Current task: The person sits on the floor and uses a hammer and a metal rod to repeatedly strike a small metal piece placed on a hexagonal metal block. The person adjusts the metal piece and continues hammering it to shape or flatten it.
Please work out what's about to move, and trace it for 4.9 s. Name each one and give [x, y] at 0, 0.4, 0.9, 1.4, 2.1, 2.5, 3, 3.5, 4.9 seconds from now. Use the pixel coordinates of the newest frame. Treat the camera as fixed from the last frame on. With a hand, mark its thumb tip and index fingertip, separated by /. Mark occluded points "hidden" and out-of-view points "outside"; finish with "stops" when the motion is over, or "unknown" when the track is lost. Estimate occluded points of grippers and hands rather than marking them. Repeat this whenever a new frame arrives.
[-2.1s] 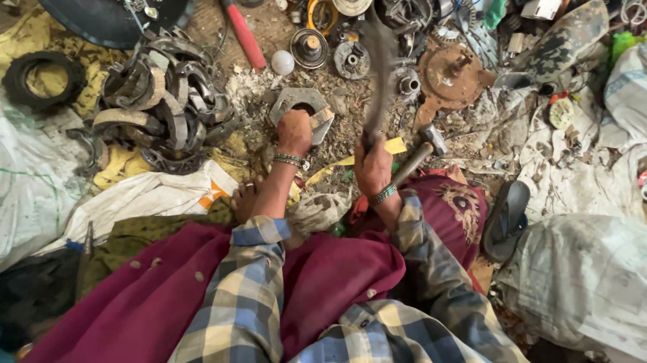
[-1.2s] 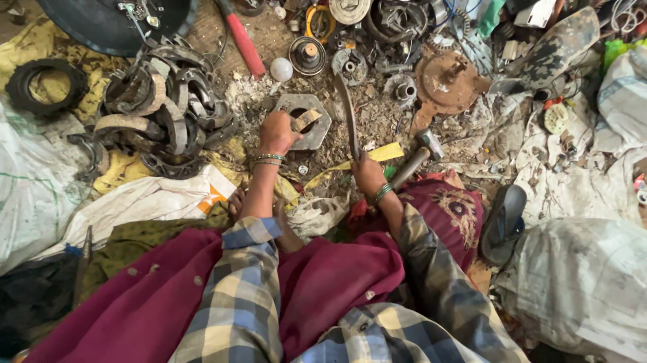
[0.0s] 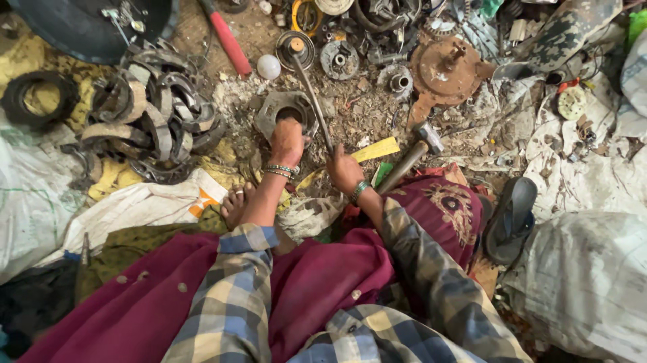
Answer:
long curved metal blade: [315, 107] [317, 107] [327, 106] [336, 96] [301, 113] [368, 103] [353, 79] [346, 78] [311, 105]
curved metal brake shoe with tan lining: [303, 140] [305, 140] [304, 140] [298, 115] [264, 107] [278, 105] stops
left hand: [301, 134]/[297, 134] [304, 134]/[300, 134] [300, 132]/[297, 133] [289, 126]/[286, 119] [280, 117]/[267, 107] [278, 117]/[267, 118] [278, 116]/[269, 117] [279, 117]/[268, 119] [274, 112]/[271, 114]
right hand: [327, 157]/[339, 143] [326, 155]/[338, 150] [331, 154]/[343, 150] [336, 149]/[343, 144] [324, 163]/[332, 153] [335, 149]/[343, 143] [338, 147]/[348, 140] [336, 144]/[344, 137] [325, 160]/[335, 151]

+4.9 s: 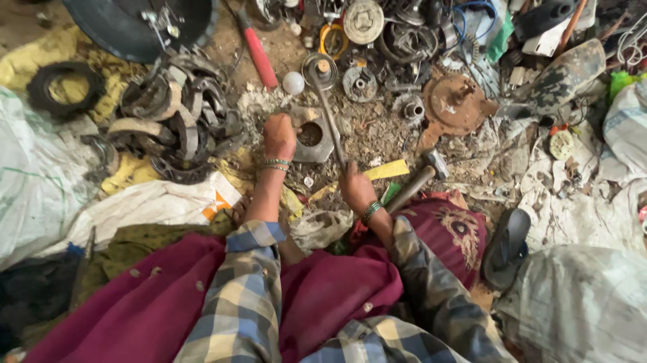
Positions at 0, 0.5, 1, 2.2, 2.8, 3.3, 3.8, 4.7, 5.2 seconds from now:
long curved metal blade: [330, 119] [324, 118] [333, 119] [351, 89] [353, 88] [366, 77] [350, 99] [329, 118] [316, 121]
right hand: [338, 172]/[348, 165] [335, 169]/[347, 163] [342, 168]/[353, 163] [351, 159]/[359, 151] [347, 158]/[357, 148] [352, 149]/[360, 143] [353, 159]/[364, 151] [338, 161]/[348, 157] [336, 162]/[345, 157]

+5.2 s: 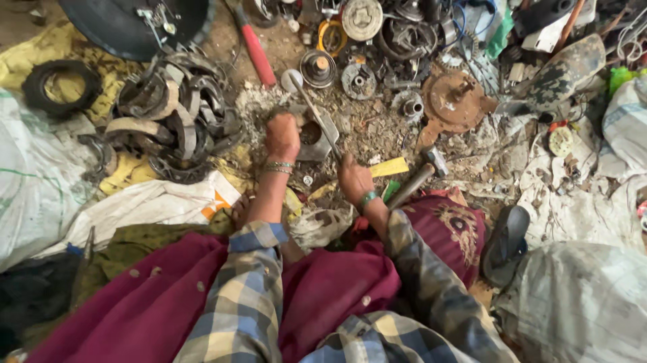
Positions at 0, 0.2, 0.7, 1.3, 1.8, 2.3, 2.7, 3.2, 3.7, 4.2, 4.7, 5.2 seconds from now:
long curved metal blade: [318, 121] [321, 105] [342, 99] [358, 145] [381, 113] [345, 123] [342, 135] [352, 141] [335, 135] [354, 150] [350, 158] [350, 171]
curved metal brake shoe with tan lining: [302, 117] [304, 115] [300, 116] [304, 116] [322, 134] [322, 135] [320, 136] [320, 133] [318, 138] [326, 136] [324, 137] [324, 143]
left hand: [292, 120]/[294, 129] [294, 122]/[293, 128] [286, 126]/[286, 129] [298, 132]/[290, 124] [314, 147]/[308, 136] [310, 143]/[308, 142] [313, 146]/[309, 143] [312, 145]/[307, 143] [314, 147]/[310, 144] [321, 152]/[311, 146] [318, 153]/[309, 145] [319, 165]/[311, 135]
right hand: [338, 162]/[347, 157] [341, 163]/[349, 157] [349, 161]/[359, 156] [355, 173]/[359, 180] [364, 175]/[372, 176] [350, 185]/[361, 179] [352, 177]/[358, 176] [354, 181]/[363, 176] [355, 178]/[360, 174] [350, 176]/[361, 175] [354, 182]/[362, 184] [358, 193]/[361, 188]

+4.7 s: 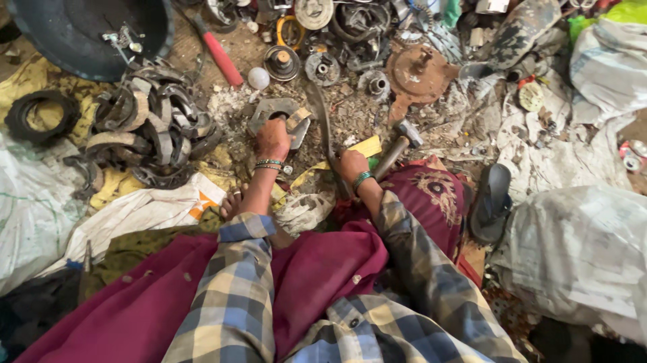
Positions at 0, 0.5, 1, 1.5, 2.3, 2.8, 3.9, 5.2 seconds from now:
long curved metal blade: [327, 136] [327, 147] [326, 148] [325, 154] [325, 154] [325, 154] [325, 154] [330, 146]
curved metal brake shoe with tan lining: [296, 119] [297, 124] [291, 132] [291, 132] [291, 132] [291, 132] [291, 132] [300, 124]
left hand: [294, 135]/[284, 129] [297, 146]/[283, 119] [297, 153]/[274, 99] [286, 138]/[257, 98] [204, 280]/[177, 279] [216, 295]/[189, 298] [312, 202]/[295, 196] [305, 138]/[292, 110]
right hand: [334, 158]/[343, 159] [337, 166]/[341, 161] [336, 191]/[342, 183] [330, 240]/[335, 234] [309, 343]/[313, 324] [303, 357]/[306, 342] [338, 253]/[338, 249] [339, 171]/[345, 170]

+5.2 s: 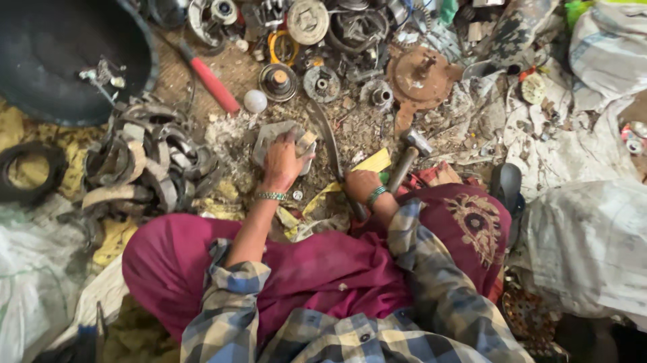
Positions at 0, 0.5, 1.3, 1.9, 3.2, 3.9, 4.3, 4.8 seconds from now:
long curved metal blade: [334, 156] [338, 155] [330, 136] [307, 142] [314, 140] [340, 132] [330, 146] [317, 148]
curved metal brake shoe with tan lining: [304, 142] [308, 144] [306, 142] [307, 145] [306, 166] [315, 159] [298, 150] [305, 150]
left hand: [311, 156]/[295, 129] [316, 162]/[300, 134] [307, 157]/[297, 150] [298, 161]/[296, 157] [298, 156]/[296, 158] [300, 165]/[302, 161] [308, 165]/[290, 155] [306, 147]/[292, 125]
right hand: [346, 181]/[351, 180] [342, 179]/[350, 174] [333, 176]/[341, 172] [325, 180]/[335, 175] [327, 181]/[336, 175] [341, 173]/[349, 177] [331, 177]/[338, 179] [325, 184]/[334, 182]

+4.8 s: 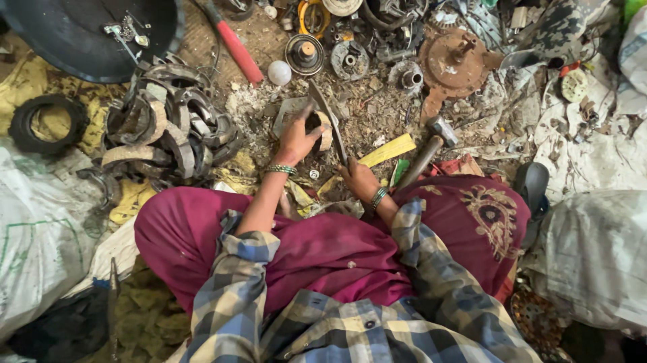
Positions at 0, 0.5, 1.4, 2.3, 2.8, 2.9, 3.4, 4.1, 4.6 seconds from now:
long curved metal blade: [335, 129] [332, 126] [326, 126] [337, 112] [325, 107] [299, 120] [304, 122] [340, 108] [380, 102]
curved metal brake shoe with tan lining: [322, 131] [325, 143] [268, 108] [273, 113] stops
left hand: [324, 128]/[312, 103] [319, 141]/[319, 123] [269, 114]/[265, 106] [271, 116]/[269, 115] [270, 116]/[267, 115] [271, 117]/[267, 115] [269, 115]/[266, 113] [268, 115]/[267, 117] [268, 118]/[260, 118]
right hand: [339, 168]/[348, 166] [340, 169]/[351, 164] [339, 173]/[345, 165] [327, 169]/[334, 163] [323, 166]/[331, 156] [317, 173]/[324, 162] [317, 175]/[325, 164] [327, 171]/[334, 164] [338, 165]/[343, 161]

